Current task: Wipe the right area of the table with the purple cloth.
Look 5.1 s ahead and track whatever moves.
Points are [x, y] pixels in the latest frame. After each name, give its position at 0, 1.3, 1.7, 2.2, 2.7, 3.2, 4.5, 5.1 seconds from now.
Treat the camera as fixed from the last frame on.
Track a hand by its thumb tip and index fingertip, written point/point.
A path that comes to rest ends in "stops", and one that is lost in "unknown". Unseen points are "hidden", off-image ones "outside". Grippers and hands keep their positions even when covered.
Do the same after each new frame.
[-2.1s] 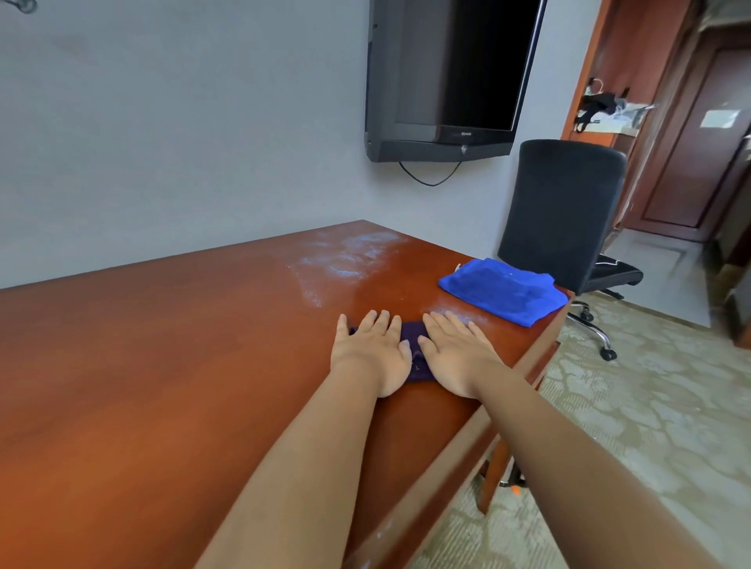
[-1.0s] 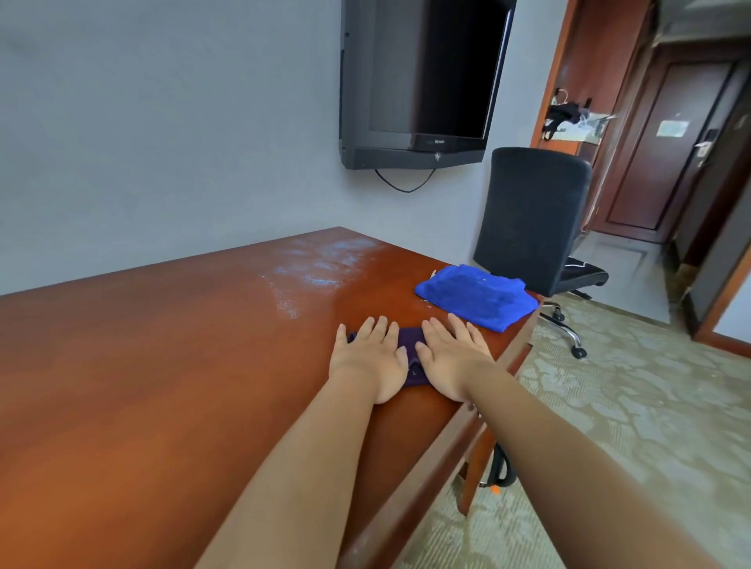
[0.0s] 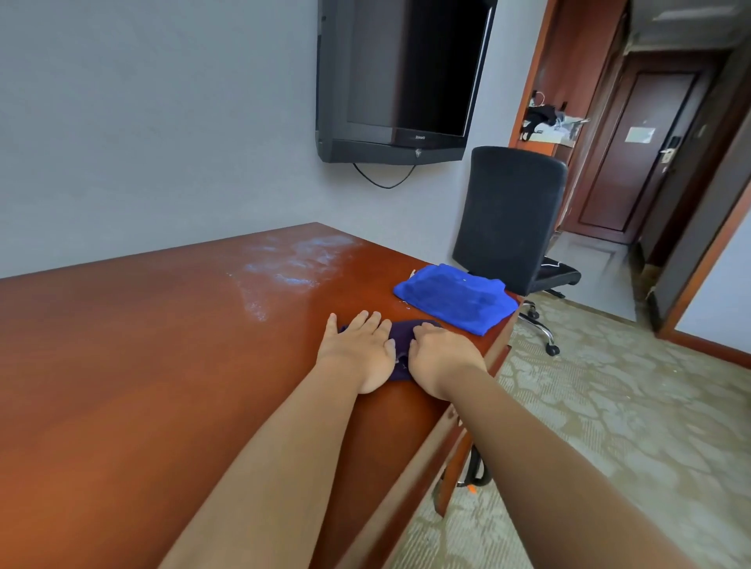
folded purple cloth: [398, 348] [399, 366] [401, 360] [382, 312] [383, 306] [412, 363] [367, 380] [281, 395]
left hand: [389, 334]/[387, 312] [392, 358]/[382, 331] [395, 349]/[389, 324] [377, 303]/[369, 285] [376, 297]/[368, 281] [407, 355]/[397, 328] [357, 369]/[353, 337] [265, 383]/[269, 346]
right hand: [415, 337]/[418, 332] [417, 356]/[422, 345] [418, 349]/[421, 338] [394, 303]/[393, 290] [396, 298]/[394, 291] [432, 358]/[432, 334] [382, 375]/[387, 344] [296, 388]/[308, 350]

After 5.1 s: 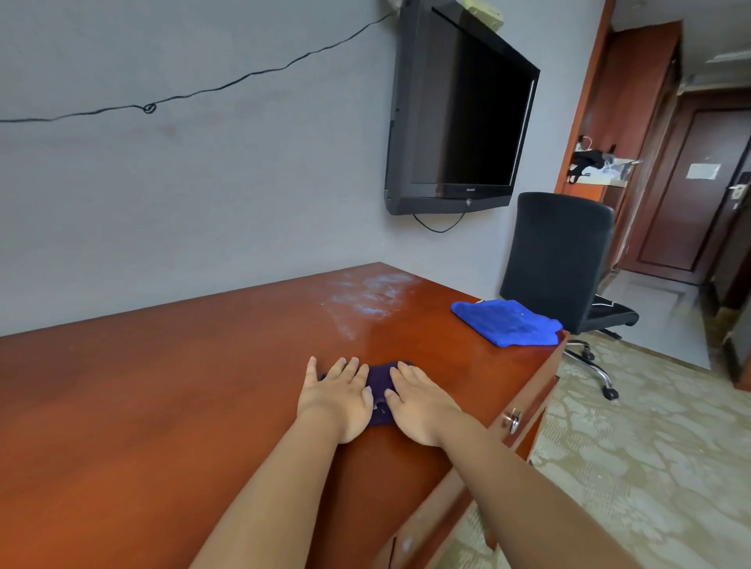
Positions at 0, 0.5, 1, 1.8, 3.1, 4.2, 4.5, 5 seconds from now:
folded purple cloth: [375, 392] [359, 346] [357, 342] [347, 383] [346, 330] [355, 323] [355, 316] [364, 347]
left hand: [367, 381]/[365, 356] [351, 336]/[349, 319] [352, 334]/[348, 314] [345, 374]/[336, 374] [341, 326]/[337, 315] [353, 319]/[347, 308] [352, 312]/[347, 302] [360, 344]/[353, 329]
right hand: [388, 386]/[392, 361] [366, 340]/[371, 324] [365, 336]/[370, 320] [358, 383]/[365, 357] [354, 328]/[361, 314] [363, 322]/[369, 308] [362, 313]/[369, 302] [374, 347]/[381, 329]

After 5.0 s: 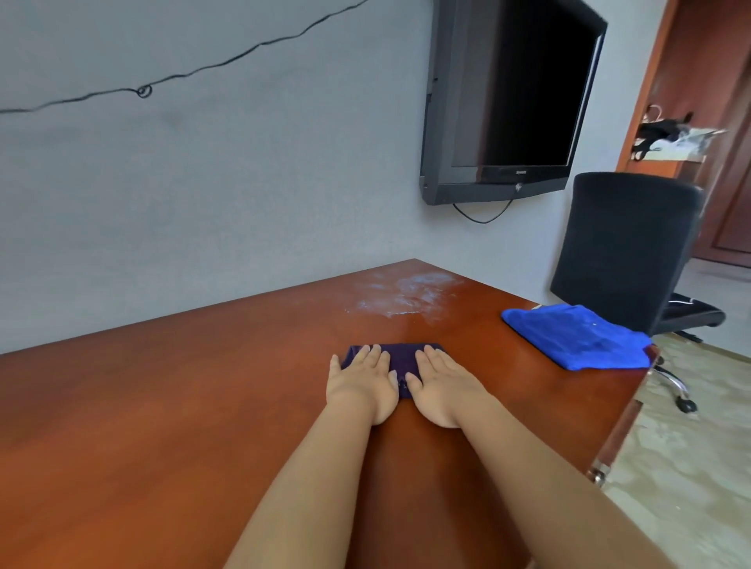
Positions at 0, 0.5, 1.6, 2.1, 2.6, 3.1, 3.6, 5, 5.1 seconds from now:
folded purple cloth: [397, 368] [401, 360] [405, 351] [367, 357] [361, 315] [367, 338] [385, 373] [415, 353] [415, 354]
left hand: [392, 367]/[384, 346] [398, 355]/[391, 336] [399, 348]/[391, 329] [360, 354]/[352, 334] [356, 310]/[351, 299] [361, 335]/[355, 319] [379, 371]/[372, 348] [412, 352]/[402, 334] [413, 353]/[404, 334]
right hand: [408, 370]/[418, 346] [411, 361]/[421, 338] [415, 352]/[424, 332] [375, 357]/[386, 334] [368, 315]/[377, 300] [375, 339]/[387, 320] [395, 375]/[406, 348] [425, 355]/[435, 333] [426, 356]/[436, 333]

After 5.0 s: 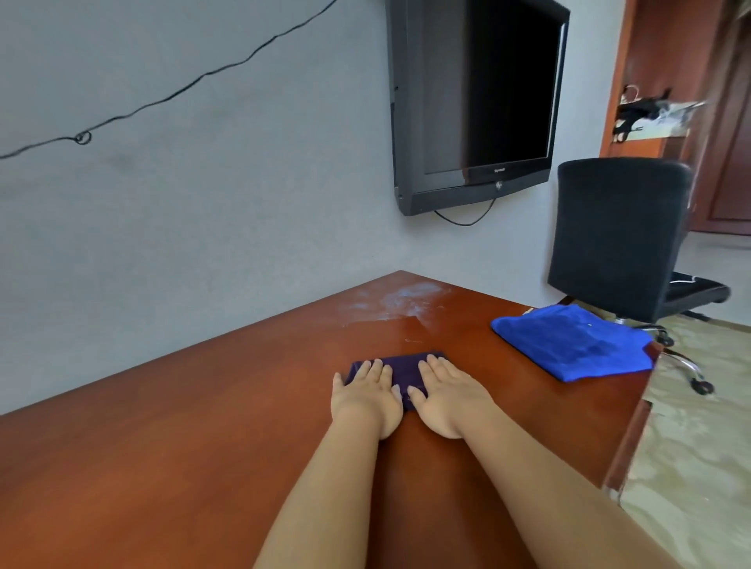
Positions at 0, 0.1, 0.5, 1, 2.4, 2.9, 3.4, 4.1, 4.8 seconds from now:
folded purple cloth: [400, 380] [400, 381] [408, 344] [407, 328] [410, 524] [384, 441] [357, 345] [341, 313] [332, 324]
left hand: [395, 380]/[386, 359] [397, 381]/[387, 359] [402, 342]/[395, 328] [404, 327]/[396, 315] [403, 544]/[389, 481] [380, 451]/[368, 415] [354, 345]/[347, 331] [337, 313]/[331, 303] [328, 327]/[320, 315]
right hand: [409, 383]/[420, 355] [411, 384]/[421, 355] [414, 346]/[424, 325] [414, 328]/[423, 310] [430, 533]/[442, 463] [395, 445]/[408, 401] [365, 344]/[373, 322] [347, 313]/[355, 298] [340, 325]/[346, 308]

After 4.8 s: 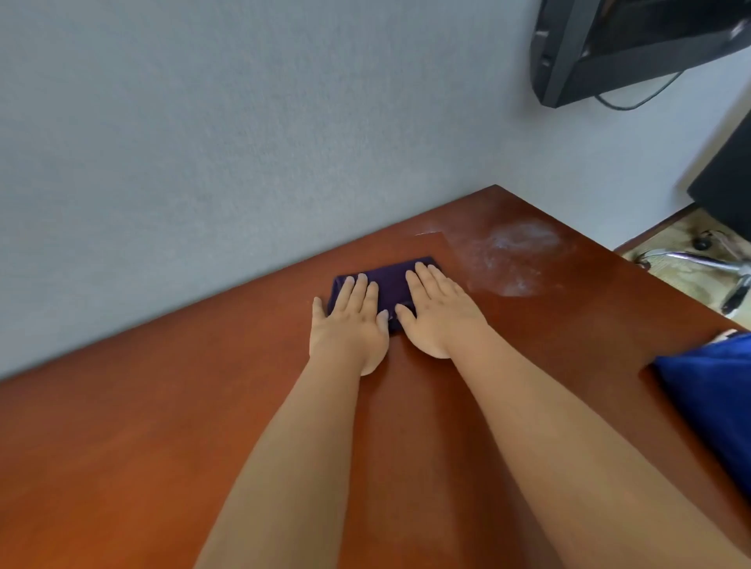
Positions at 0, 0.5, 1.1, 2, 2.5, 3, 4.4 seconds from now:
folded purple cloth: [387, 296] [354, 338] [321, 272] [393, 340] [415, 287] [417, 230] [493, 317]
left hand: [381, 307]/[370, 276] [347, 353]/[334, 316] [313, 279]/[302, 254] [393, 354]/[371, 316] [412, 295]/[396, 266] [413, 232]/[402, 212] [488, 323]/[475, 287]
right hand: [398, 301]/[410, 265] [367, 344]/[375, 298] [332, 275]/[340, 243] [410, 347]/[412, 301] [428, 294]/[433, 257] [427, 233]/[436, 207] [507, 327]/[516, 285]

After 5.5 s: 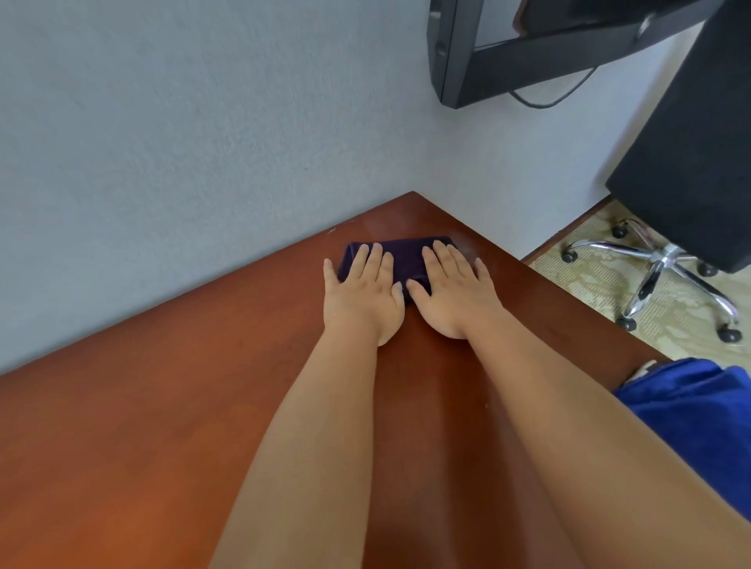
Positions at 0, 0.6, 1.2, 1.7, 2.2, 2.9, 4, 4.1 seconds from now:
folded purple cloth: [402, 269] [428, 356] [429, 297] [427, 252] [446, 306] [455, 302] [450, 259] [460, 271]
left hand: [396, 277]/[384, 246] [425, 369]/[407, 322] [422, 302]/[411, 266] [421, 255]/[411, 228] [444, 314]/[426, 278] [455, 310]/[433, 275] [451, 267]/[425, 242] [463, 281]/[434, 253]
right hand: [412, 277]/[427, 242] [444, 369]/[459, 315] [438, 307]/[454, 267] [435, 257]/[451, 227] [460, 314]/[471, 272] [468, 309]/[474, 267] [464, 265]/[460, 230] [476, 276]/[468, 240]

